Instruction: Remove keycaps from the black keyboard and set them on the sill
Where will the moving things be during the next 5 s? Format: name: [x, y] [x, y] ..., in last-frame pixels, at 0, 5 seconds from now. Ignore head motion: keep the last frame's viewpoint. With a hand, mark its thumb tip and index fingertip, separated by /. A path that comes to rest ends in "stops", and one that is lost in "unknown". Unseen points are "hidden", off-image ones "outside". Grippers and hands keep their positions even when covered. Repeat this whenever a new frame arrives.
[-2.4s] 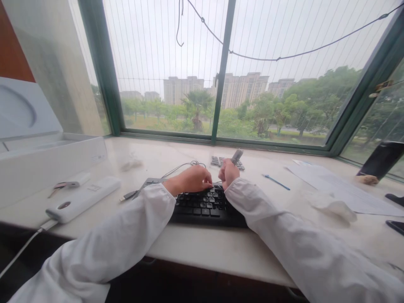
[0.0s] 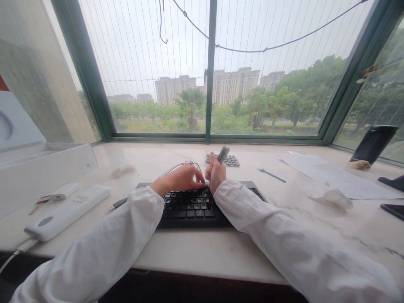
right hand: [211, 152]/[214, 168] [209, 161]/[215, 168]

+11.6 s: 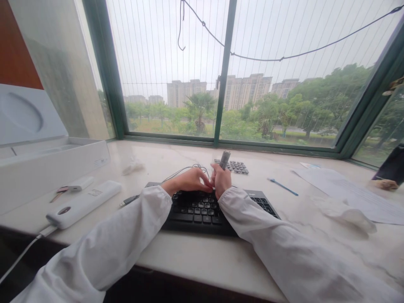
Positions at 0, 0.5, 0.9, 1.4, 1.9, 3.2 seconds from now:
dark gray handheld prying tool: [223, 164] [227, 165] [232, 165] [229, 164] [230, 165] [236, 164]
right hand: [212, 164]/[217, 175] [215, 164]/[221, 175] [220, 163]/[226, 173] [218, 165]/[224, 172] [217, 165]/[225, 173] [225, 162]/[231, 171]

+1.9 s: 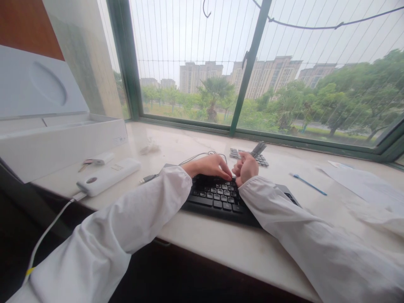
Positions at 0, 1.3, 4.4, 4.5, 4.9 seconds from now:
right hand: [239, 152]/[247, 162] [248, 150]/[255, 160] unknown

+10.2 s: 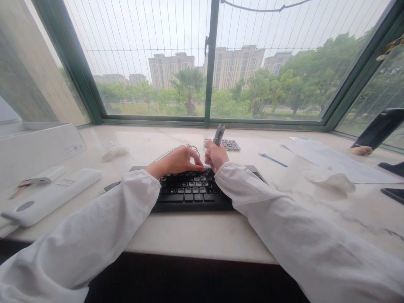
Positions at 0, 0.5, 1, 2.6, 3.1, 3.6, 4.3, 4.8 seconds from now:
dark gray handheld prying tool: [217, 140] [217, 140] [216, 139] hidden [218, 141] [221, 142] [226, 143] [214, 139]

